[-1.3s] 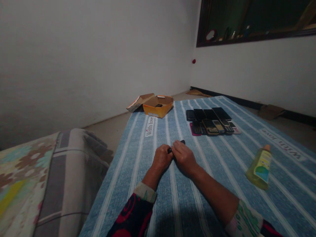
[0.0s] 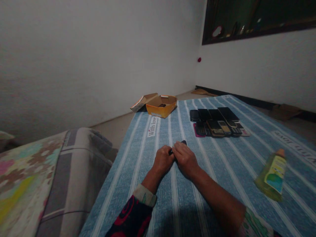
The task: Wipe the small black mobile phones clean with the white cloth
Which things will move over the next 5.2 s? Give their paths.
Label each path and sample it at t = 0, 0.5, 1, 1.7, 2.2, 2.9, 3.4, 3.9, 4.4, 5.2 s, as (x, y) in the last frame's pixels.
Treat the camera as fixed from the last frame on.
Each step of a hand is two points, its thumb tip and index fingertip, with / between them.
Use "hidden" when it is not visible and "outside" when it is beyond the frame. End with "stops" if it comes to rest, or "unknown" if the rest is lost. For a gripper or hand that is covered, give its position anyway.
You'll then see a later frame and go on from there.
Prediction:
left hand: (173, 153)/(172, 157) (173, 152)/(172, 156) (175, 152)/(172, 154) (174, 152)/(172, 154) (174, 153)/(173, 154) (175, 153)/(173, 153) (179, 147)/(177, 148) (181, 146)/(180, 147) stops
right hand: (175, 153)/(170, 149) (175, 153)/(171, 150) (189, 144)/(181, 137) (178, 151)/(171, 147) (177, 150)/(171, 146) (184, 146)/(176, 140) (187, 145)/(180, 138) stops

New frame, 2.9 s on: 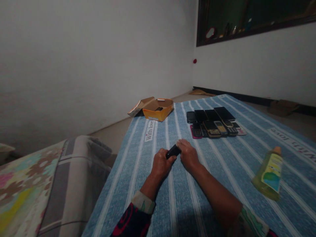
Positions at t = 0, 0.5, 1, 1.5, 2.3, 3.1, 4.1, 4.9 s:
left hand: (173, 157)/(171, 157) (177, 150)/(174, 151) (179, 149)/(177, 150) (178, 149)/(176, 149) (178, 148)/(177, 148) (178, 149)/(178, 149) (173, 154)/(172, 154) (172, 158)/(170, 158)
right hand: (182, 149)/(173, 143) (185, 148)/(177, 141) (185, 148)/(176, 141) (186, 149)/(176, 143) (185, 149)/(176, 143) (183, 148)/(173, 142) (178, 151)/(170, 148) (176, 153)/(171, 152)

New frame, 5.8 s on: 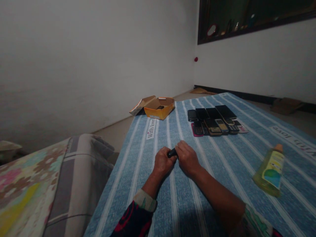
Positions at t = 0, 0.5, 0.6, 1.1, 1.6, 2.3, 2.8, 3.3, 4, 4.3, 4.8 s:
small black mobile phone: (172, 153) (176, 150) (177, 148) (179, 144) (178, 144) (177, 143) (177, 142) (173, 140) (175, 141) (176, 144) (175, 147)
white cloth: hidden (183, 146) (184, 145) (184, 144) (184, 146) (184, 145) (182, 148) (179, 152) (183, 152) (185, 150) (183, 149)
left hand: (174, 156)/(171, 157) (175, 156)/(174, 154) (176, 153)/(175, 153) (181, 147)/(180, 147) (181, 147)/(178, 147) (180, 146)/(179, 145) (180, 144)/(179, 143) (176, 141)/(175, 139) (178, 141)/(176, 139) (179, 143)/(177, 140) (178, 151)/(175, 147)
right hand: (177, 150)/(173, 150) (187, 148)/(178, 142) stops

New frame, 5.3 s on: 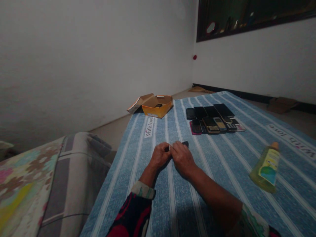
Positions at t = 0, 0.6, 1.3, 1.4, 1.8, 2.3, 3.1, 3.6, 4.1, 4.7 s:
white cloth: (171, 147) (171, 146) (179, 142) (181, 141) (181, 141) (185, 142) (186, 142) (185, 141) (186, 143) (187, 147)
left hand: (173, 151)/(172, 153) (173, 150)/(172, 153) (174, 151)/(172, 153) (174, 151)/(172, 152) (174, 151)/(172, 153) (175, 151)/(175, 148) (178, 149)/(176, 148) (180, 146)/(180, 146) (180, 145)/(179, 145) (182, 143)/(181, 143)
right hand: (172, 151)/(169, 150) (173, 152)/(169, 148) (181, 147)/(176, 142) (183, 146)/(178, 141) (183, 146)/(177, 141) (189, 144)/(182, 138) (190, 144)/(181, 138) (188, 144)/(180, 137) (188, 142)/(181, 136) (186, 143)/(181, 138)

